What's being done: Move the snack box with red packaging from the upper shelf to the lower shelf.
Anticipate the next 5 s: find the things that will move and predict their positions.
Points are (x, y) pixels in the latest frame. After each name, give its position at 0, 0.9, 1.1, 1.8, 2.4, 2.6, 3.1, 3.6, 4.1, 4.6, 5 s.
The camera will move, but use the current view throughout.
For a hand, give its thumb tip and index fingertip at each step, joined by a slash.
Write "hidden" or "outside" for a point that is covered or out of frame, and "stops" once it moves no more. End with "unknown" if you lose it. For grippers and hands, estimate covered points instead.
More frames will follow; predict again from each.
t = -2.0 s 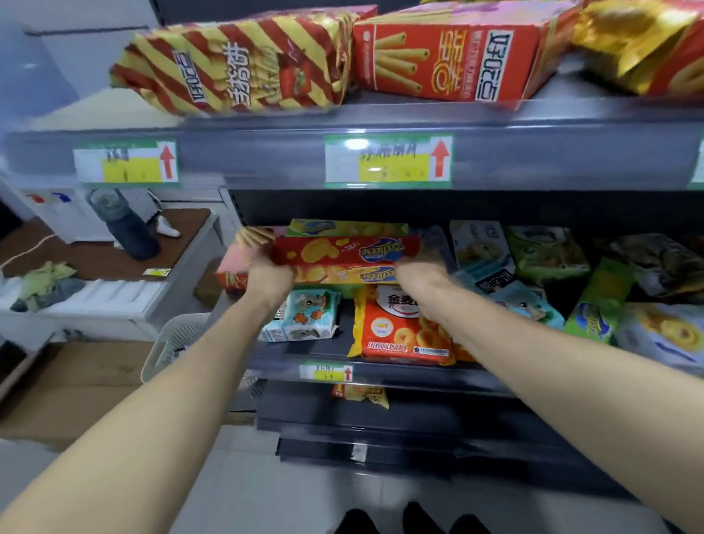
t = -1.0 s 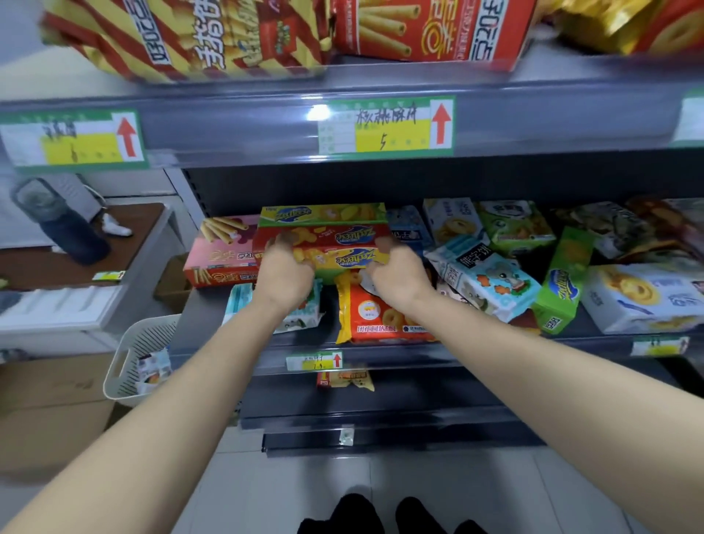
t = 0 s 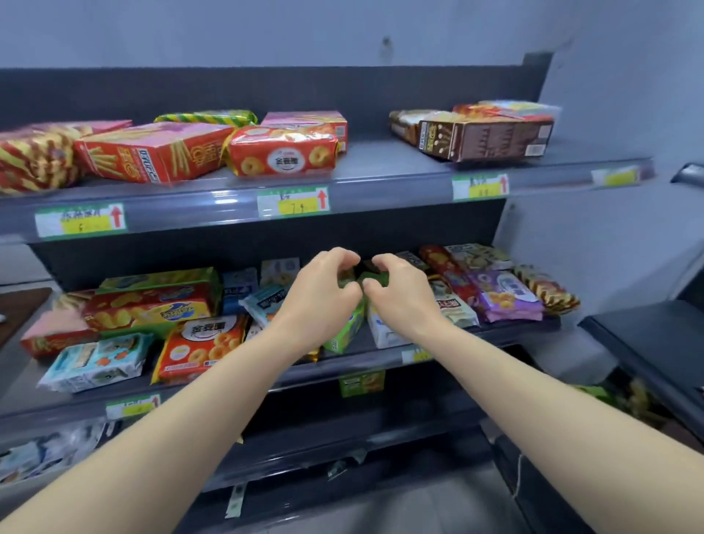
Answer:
green Zecheese biscuit box: (348, 325) (354, 307) (352, 306) (334, 316) (334, 288) (320, 284) (223, 314) (154, 331) (131, 339) (147, 344) (213, 340)
left hand: (351, 279)/(360, 252) (343, 320)/(334, 309) (352, 320)/(333, 314) (355, 309)/(325, 321) (366, 283)/(340, 288) (344, 284)/(310, 283) (193, 337)/(146, 338) (83, 353)/(38, 358) (37, 346)/outside (36, 336)/(5, 327) (111, 338)/(88, 327)
right hand: (367, 276)/(372, 253) (366, 298)/(374, 288) (371, 297)/(378, 294) (364, 284)/(370, 283) (374, 256)/(380, 246) (366, 251)/(374, 238) (261, 280)/(278, 272) (179, 296)/(197, 287) (156, 312)/(157, 319) (162, 330)/(161, 329) (212, 315)/(225, 316)

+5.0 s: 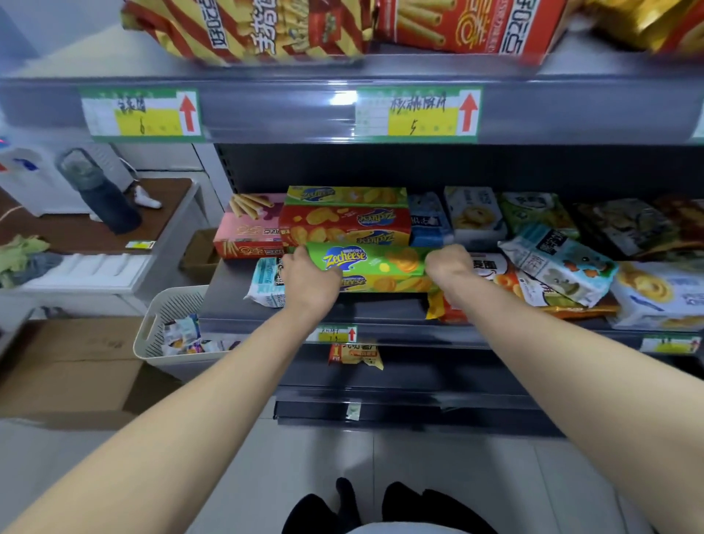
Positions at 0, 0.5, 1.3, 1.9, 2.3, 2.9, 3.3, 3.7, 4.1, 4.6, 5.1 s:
green Zecheese biscuit box: (370, 268) (374, 256) (327, 268) (359, 275) (350, 271) (350, 268) (360, 269) stops
left hand: (335, 266)/(302, 246) (326, 258)/(304, 236) (286, 270)/(265, 247) (311, 279)/(302, 262) (309, 275)/(300, 257) (325, 279)/(310, 248) (373, 268)/(381, 233) outside outside outside outside
right hand: (438, 257)/(441, 257) (441, 249)/(449, 243) (392, 256)/(394, 256) (422, 261)/(424, 260) (412, 263)/(411, 261) (393, 269)/(392, 262) (394, 262)/(409, 238) outside outside unknown

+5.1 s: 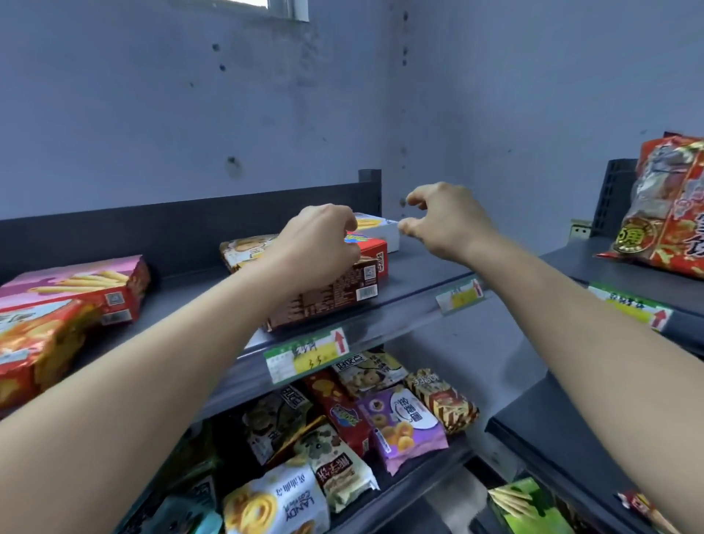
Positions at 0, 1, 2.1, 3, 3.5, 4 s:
red Zecheese biscuit box: (368, 253) (320, 254) (299, 234) outside outside outside
left hand: (353, 240)/(355, 220) (333, 269)/(335, 270) (302, 237)/(294, 232) outside unknown
right hand: (400, 219)/(407, 196) (350, 224)/(347, 220) (325, 193)/(320, 201) (187, 249)/(193, 243) outside outside

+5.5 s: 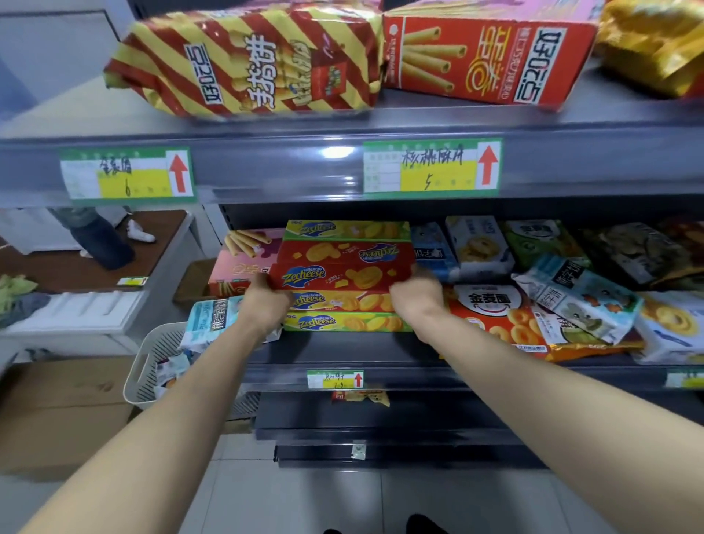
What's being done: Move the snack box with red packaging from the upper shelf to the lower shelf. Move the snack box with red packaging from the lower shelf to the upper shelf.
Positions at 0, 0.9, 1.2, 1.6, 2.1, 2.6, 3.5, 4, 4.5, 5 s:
red Zecheese biscuit box: (339, 286) (317, 280) stops
left hand: (291, 296)/(283, 280) (584, 317)/(570, 284) outside outside outside outside unknown
right hand: (400, 286)/(402, 276) (626, 329)/(606, 296) outside outside outside outside outside outside outside outside

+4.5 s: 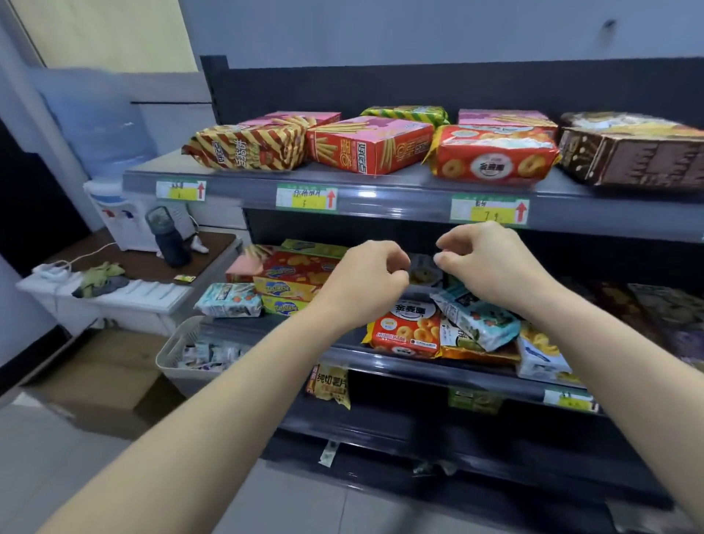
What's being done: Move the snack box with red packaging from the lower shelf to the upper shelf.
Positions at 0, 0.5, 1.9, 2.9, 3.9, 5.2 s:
red Zecheese biscuit box: (632, 316) (632, 316) (632, 316) (636, 312) (631, 311) (540, 324)
left hand: (404, 265)/(411, 254) (477, 302)/(487, 294) outside (690, 340)/(685, 332) (670, 329)/(651, 333) (525, 334)/(525, 339)
right hand: (436, 249)/(434, 236) (502, 315)/(502, 307) outside (695, 336)/(669, 322) (690, 328)/(667, 324) (616, 301)/(608, 301)

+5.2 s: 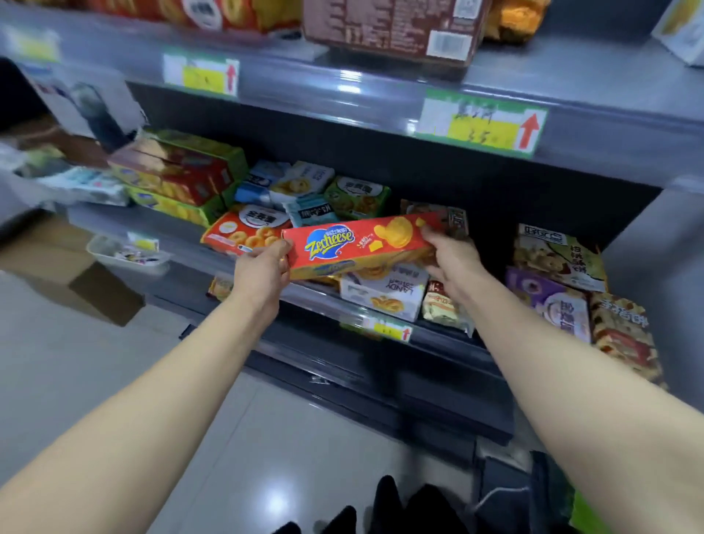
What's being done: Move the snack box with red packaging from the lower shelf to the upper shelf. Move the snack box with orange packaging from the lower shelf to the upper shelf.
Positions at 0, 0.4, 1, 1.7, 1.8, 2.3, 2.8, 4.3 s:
red Zecheese biscuit box: (363, 244) (197, 241) (134, 217) (150, 203) (150, 203) (168, 211) (165, 214) (158, 211)
left hand: (289, 242)/(280, 246) (104, 240)/(97, 244) (45, 226)/(40, 207) (76, 190)/(86, 184) (81, 190)/(86, 182) (100, 194)/(114, 195) (100, 196)/(109, 196) (144, 187)/(151, 187)
right hand: (421, 225)/(428, 227) (249, 224)/(247, 225) (176, 212)/(173, 210) (173, 201)/(167, 203) (170, 202)/(163, 205) (179, 213)/(169, 207) (174, 217)/(155, 212) (187, 199)/(201, 206)

